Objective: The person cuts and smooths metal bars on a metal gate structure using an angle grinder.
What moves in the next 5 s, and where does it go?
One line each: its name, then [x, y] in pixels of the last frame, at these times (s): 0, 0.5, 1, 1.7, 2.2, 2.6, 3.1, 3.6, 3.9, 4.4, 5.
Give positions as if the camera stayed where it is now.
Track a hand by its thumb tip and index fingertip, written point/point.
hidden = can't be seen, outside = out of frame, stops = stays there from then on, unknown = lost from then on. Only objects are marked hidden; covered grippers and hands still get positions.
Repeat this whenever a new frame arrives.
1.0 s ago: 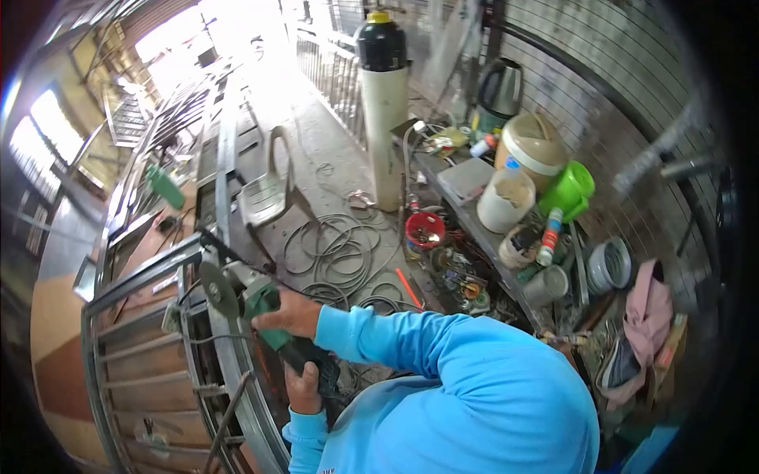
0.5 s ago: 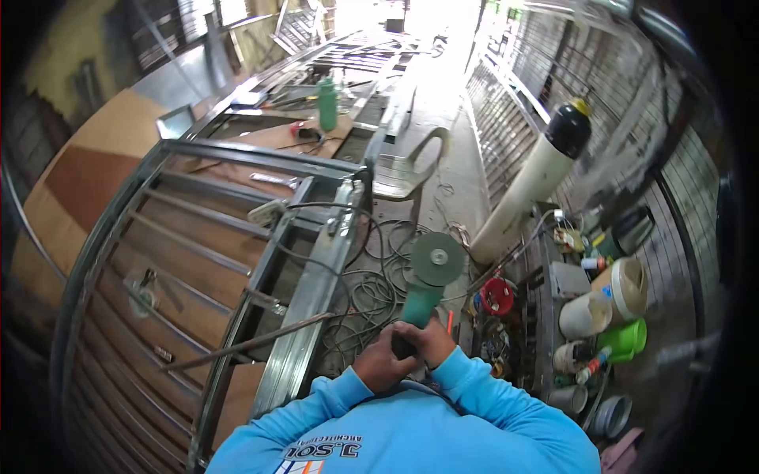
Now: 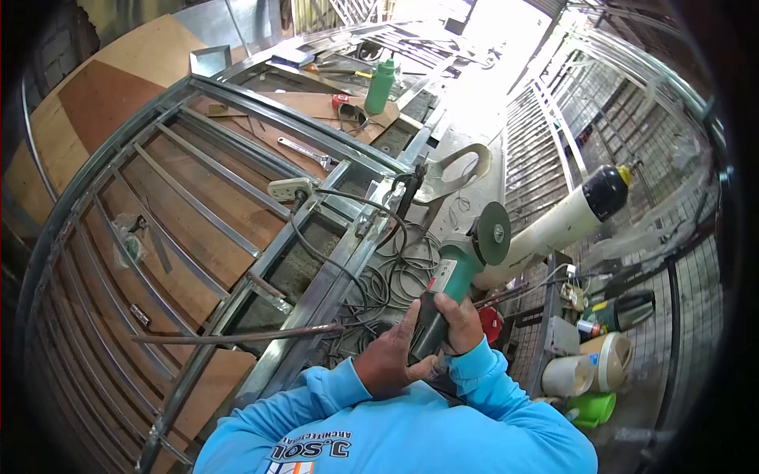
green angle grinder: [453, 278] [469, 157] [351, 101] [309, 116] [307, 108] stops
long rusty metal rod: [237, 338] [237, 338] [237, 338] [237, 338] [237, 338] [237, 338] [244, 338] [226, 408] [225, 445] [226, 443] [219, 406]
left hand: [433, 361]/[410, 299] [434, 284]/[420, 274] [392, 404]/[384, 410] [369, 414]/[373, 425] [313, 187]/[298, 195] [321, 178]/[287, 172] [255, 351]/[249, 330] [244, 404]/[236, 390] [246, 439]/[234, 425] [247, 434]/[236, 420] [234, 398]/[225, 389]
right hand: [441, 295]/[436, 284] [457, 179]/[461, 169] [346, 117]/[349, 117] [306, 137]/[307, 133] [372, 100]/[366, 99] [460, 136]/[455, 139] [473, 191]/[467, 187] [294, 287]/[282, 270] [220, 324]/[211, 314] [216, 328]/[208, 327] [254, 271]/[248, 252]

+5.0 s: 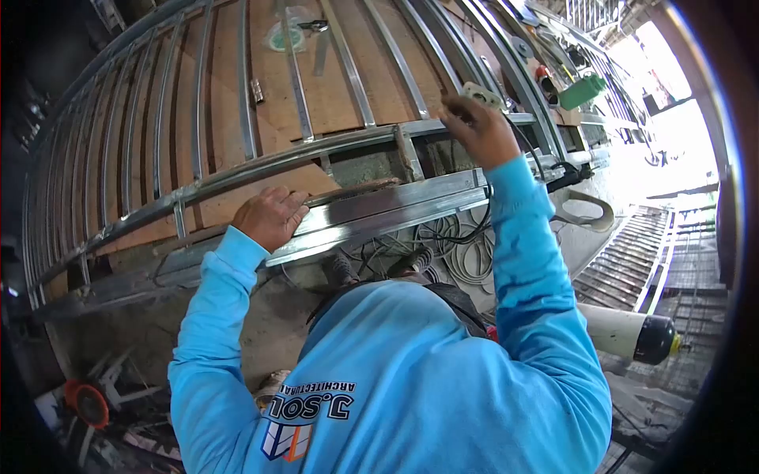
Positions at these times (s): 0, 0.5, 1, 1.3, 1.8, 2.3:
long rusty metal rod: [279, 209] [317, 197] [309, 202] [306, 206] [311, 202] [313, 200]
left hand: [303, 211]/[301, 198] [333, 202]/[328, 193] stops
right hand: [446, 116]/[448, 100] [471, 172]/[472, 159] [354, 144]/[347, 132] [366, 142]/[357, 136] [370, 149]/[360, 140] [439, 132]/[437, 121]

